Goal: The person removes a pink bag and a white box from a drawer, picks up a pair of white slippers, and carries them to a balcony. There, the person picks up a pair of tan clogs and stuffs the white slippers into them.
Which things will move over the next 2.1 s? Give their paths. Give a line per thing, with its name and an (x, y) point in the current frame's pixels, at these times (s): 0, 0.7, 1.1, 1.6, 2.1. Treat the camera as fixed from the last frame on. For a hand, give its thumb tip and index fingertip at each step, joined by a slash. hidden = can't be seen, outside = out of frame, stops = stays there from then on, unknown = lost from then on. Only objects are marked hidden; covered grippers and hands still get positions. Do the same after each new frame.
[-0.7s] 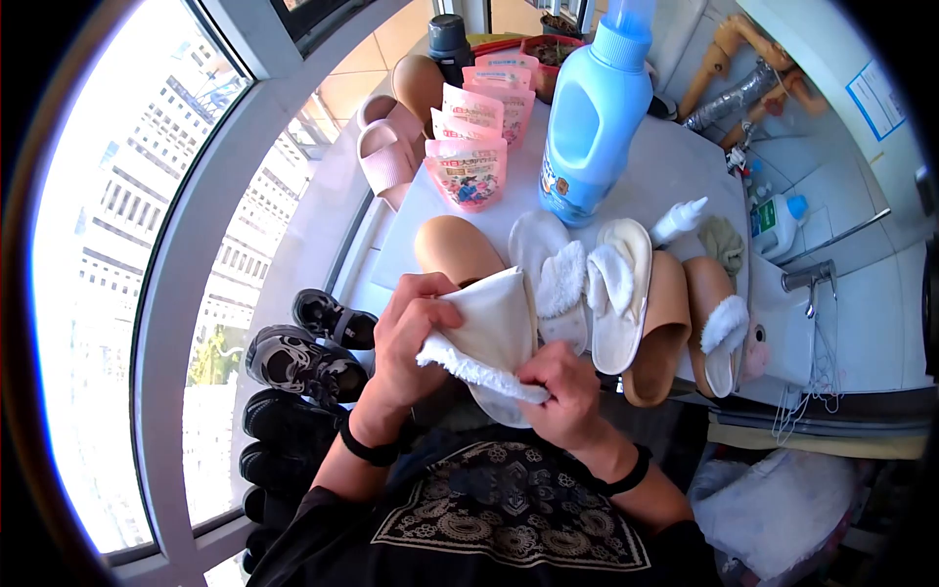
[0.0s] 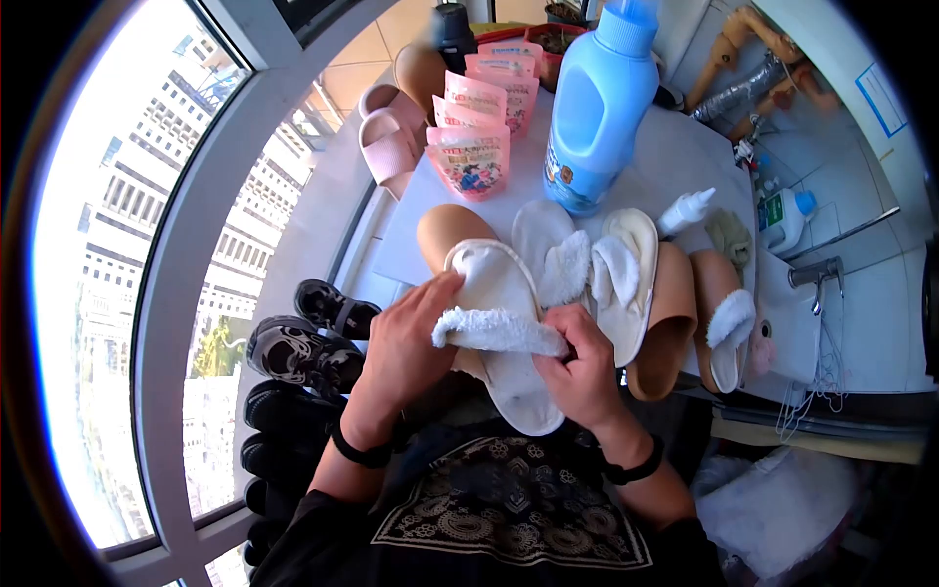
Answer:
white slipper with fluffy strap: (502, 335) (520, 349) (515, 340) (521, 359) (692, 409)
left hand: (452, 326)/(458, 278) (494, 361)/(484, 338) (496, 361)/(485, 355) (508, 406)/(510, 390) (625, 323)/(648, 295)
right hand: (538, 349)/(544, 333) (554, 351)/(563, 336) (554, 355)/(562, 335) (554, 376)/(572, 337) (721, 418)/(700, 379)

